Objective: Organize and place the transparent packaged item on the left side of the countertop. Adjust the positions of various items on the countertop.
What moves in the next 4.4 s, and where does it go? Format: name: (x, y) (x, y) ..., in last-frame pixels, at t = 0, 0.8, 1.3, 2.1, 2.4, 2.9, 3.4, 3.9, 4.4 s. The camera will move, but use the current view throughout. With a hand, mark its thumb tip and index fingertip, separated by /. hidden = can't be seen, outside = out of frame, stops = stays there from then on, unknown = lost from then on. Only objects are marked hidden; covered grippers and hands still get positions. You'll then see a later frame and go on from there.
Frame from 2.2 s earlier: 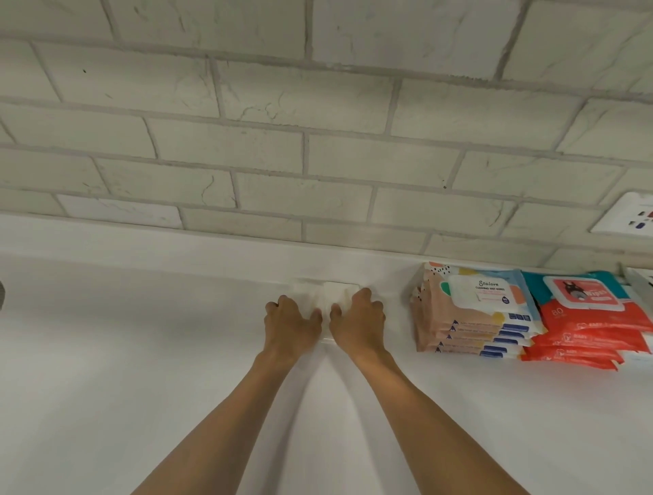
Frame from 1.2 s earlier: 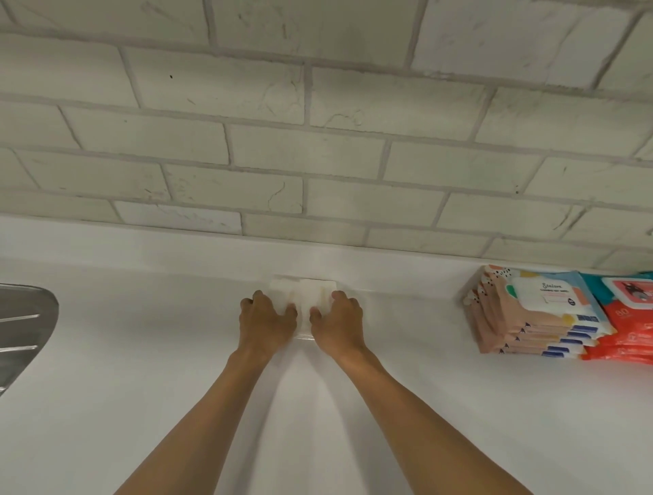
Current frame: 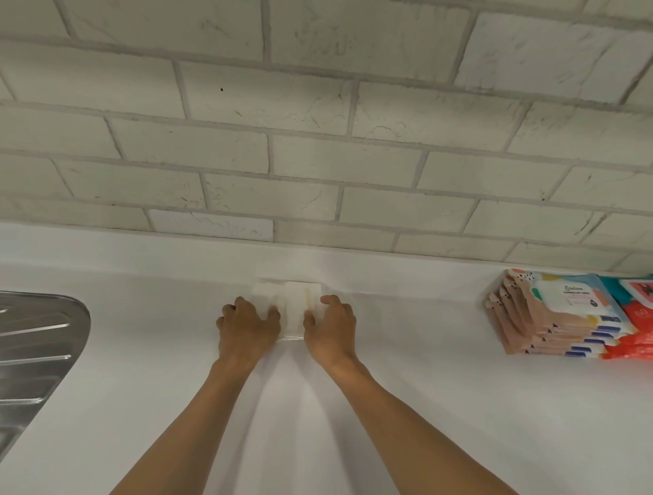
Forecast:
stack of pastel wipe packs: (557, 313) (557, 313) (557, 313) (564, 314) (550, 311) (540, 310) (526, 308) (505, 305) (476, 304)
left hand: (273, 304)/(245, 309) (321, 307)/(290, 278) (517, 337)/(478, 298) (586, 324)/(559, 287) (567, 305)/(524, 295) (554, 305)/(512, 303) (540, 302)/(499, 302) (518, 300)/(480, 301) (485, 297)/(456, 300)
right hand: (310, 311)/(322, 296) (407, 342)/(402, 332) (605, 382)/(601, 377) (635, 337)/(612, 338) (605, 325)/(598, 331) (592, 321)/(591, 329) (581, 319)/(573, 324) (558, 317)/(545, 326) (526, 312)/(514, 325)

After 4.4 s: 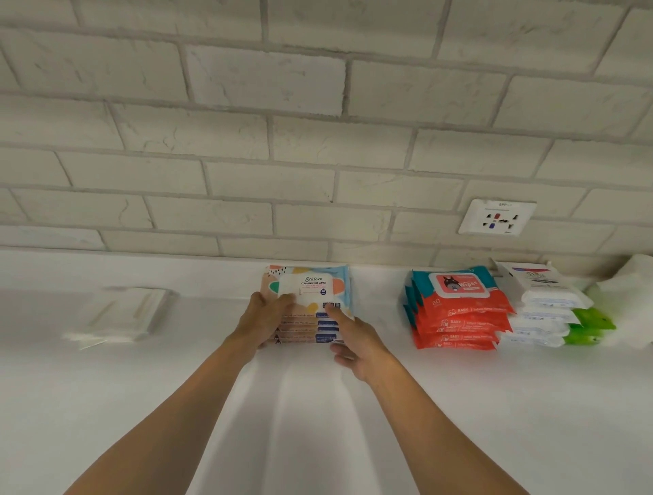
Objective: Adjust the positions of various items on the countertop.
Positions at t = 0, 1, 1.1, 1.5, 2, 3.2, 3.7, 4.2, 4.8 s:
stack of pastel wipe packs: (306, 302) (243, 299) (239, 299) (229, 299) stops
stack of red and teal wipe packs: (457, 307) (457, 307) (457, 307) (457, 307) (457, 307) (457, 307) (457, 309) (453, 308) (420, 305)
left hand: (291, 293)/(276, 298) (214, 290)/(211, 294) (210, 288)/(208, 295) (199, 289)/(194, 299) (164, 275)/(162, 289) (437, 301)/(406, 296) (450, 293)/(417, 304) (449, 291)/(421, 296) (419, 287)/(403, 294)
right hand: (328, 305)/(329, 319) (255, 301)/(260, 313) (251, 301)/(256, 312) (242, 301)/(248, 313) (252, 307)/(274, 313) (495, 331)/(498, 333) (497, 314)/(481, 323) (495, 307)/(478, 314) (463, 303)/(448, 305)

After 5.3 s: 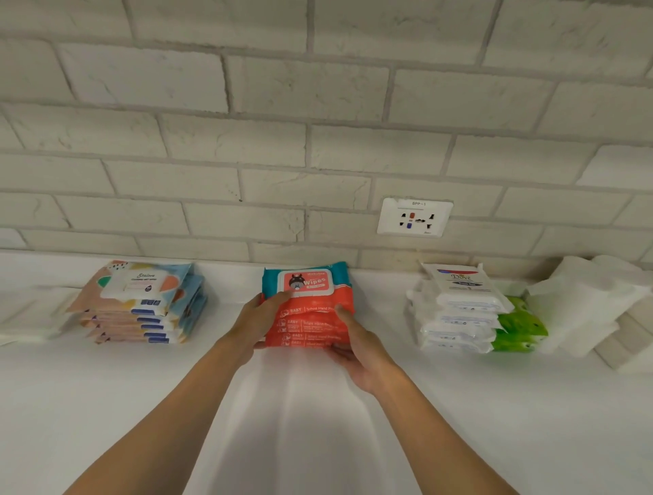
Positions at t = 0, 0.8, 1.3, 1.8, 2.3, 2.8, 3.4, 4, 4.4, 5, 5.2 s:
stack of red and teal wipe packs: (307, 305) (273, 303) (268, 303) (265, 304) (259, 306) stops
left hand: (291, 288)/(284, 293) (250, 284)/(246, 293) (244, 285)/(239, 292) (236, 284)/(227, 291) (213, 283)/(202, 288) (263, 315)/(255, 304) (401, 308)/(382, 303) (449, 279)/(416, 278) (455, 281)/(424, 284) (446, 283)/(422, 288) (439, 284)/(418, 289)
right hand: (335, 306)/(331, 317) (294, 305)/(291, 317) (287, 303)/(286, 317) (285, 301)/(286, 321) (302, 310)/(303, 331) (331, 353)/(328, 361) (473, 338)/(467, 345) (499, 326)/(503, 318) (485, 328)/(493, 312) (475, 329)/(483, 310) (467, 330)/(480, 313)

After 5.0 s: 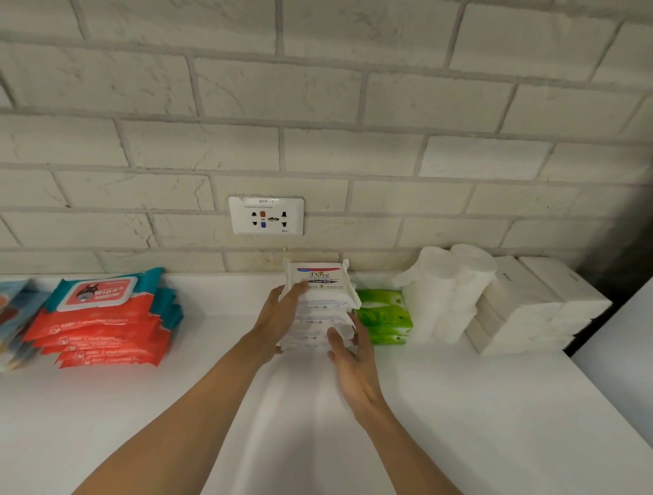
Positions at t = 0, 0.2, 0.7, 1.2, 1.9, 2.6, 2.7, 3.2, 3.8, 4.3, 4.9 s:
stack of white Dove wipe packs: (319, 304) (312, 303) (309, 303) (309, 304) (309, 304) (306, 304) (306, 305) (284, 305) (246, 306) (237, 304) (232, 309)
left hand: (306, 282)/(294, 287) (299, 283)/(289, 289) (295, 283)/(287, 289) (293, 281)/(287, 289) (294, 282)/(288, 290) (295, 281)/(288, 289) (294, 282)/(288, 289) (268, 284)/(266, 293) (222, 277)/(216, 291) (208, 280)/(211, 292) (184, 297)/(187, 297)
right hand: (325, 327)/(342, 306) (323, 328)/(335, 310) (339, 318)/(341, 312) (352, 334)/(362, 316) (349, 321)/(357, 307) (329, 281)/(328, 282) (328, 281)/(328, 283) (305, 284)/(305, 289) (259, 283)/(262, 291) (249, 284)/(254, 292) (261, 298)/(273, 300)

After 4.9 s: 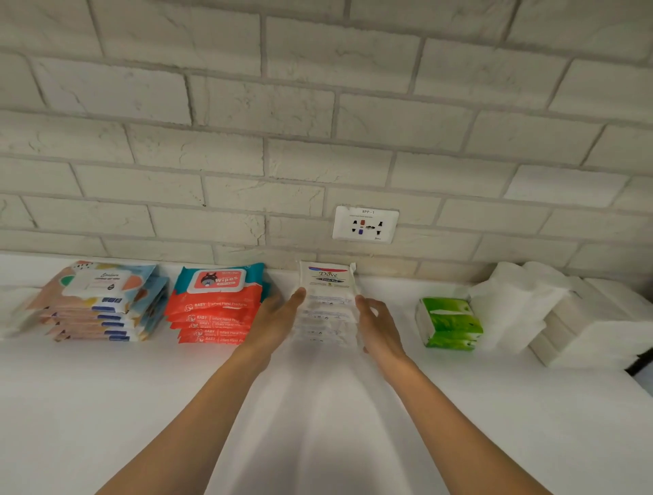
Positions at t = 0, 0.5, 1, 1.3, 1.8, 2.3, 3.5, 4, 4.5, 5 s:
green tissue packs: (449, 322) (449, 322) (449, 322) (449, 322) (450, 322) (436, 322) (401, 320) stops
left hand: (302, 289)/(297, 290) (347, 329)/(342, 332) (424, 342)/(413, 345) (441, 335)/(426, 333) (440, 329)/(427, 308) (424, 329)/(412, 308) (385, 327)/(382, 317) (391, 347)/(389, 344) (479, 319)/(466, 316) (496, 295)/(466, 293)
right hand: (361, 295)/(364, 299) (417, 346)/(415, 346) (483, 358)/(479, 352) (488, 346)/(493, 332) (475, 349)/(479, 327) (465, 348)/(465, 329) (426, 348)/(426, 325) (440, 347)/(442, 329) (532, 329)/(538, 319) (545, 313)/(549, 305)

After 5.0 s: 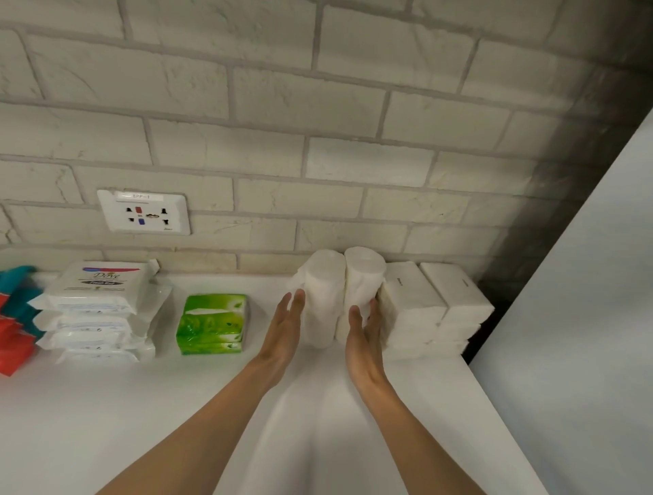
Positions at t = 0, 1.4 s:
white toilet paper rolls: (341, 296) (310, 297)
left hand: (299, 288)/(289, 287) (271, 283)/(275, 280)
right hand: (354, 304)/(373, 294) (326, 289)/(340, 280)

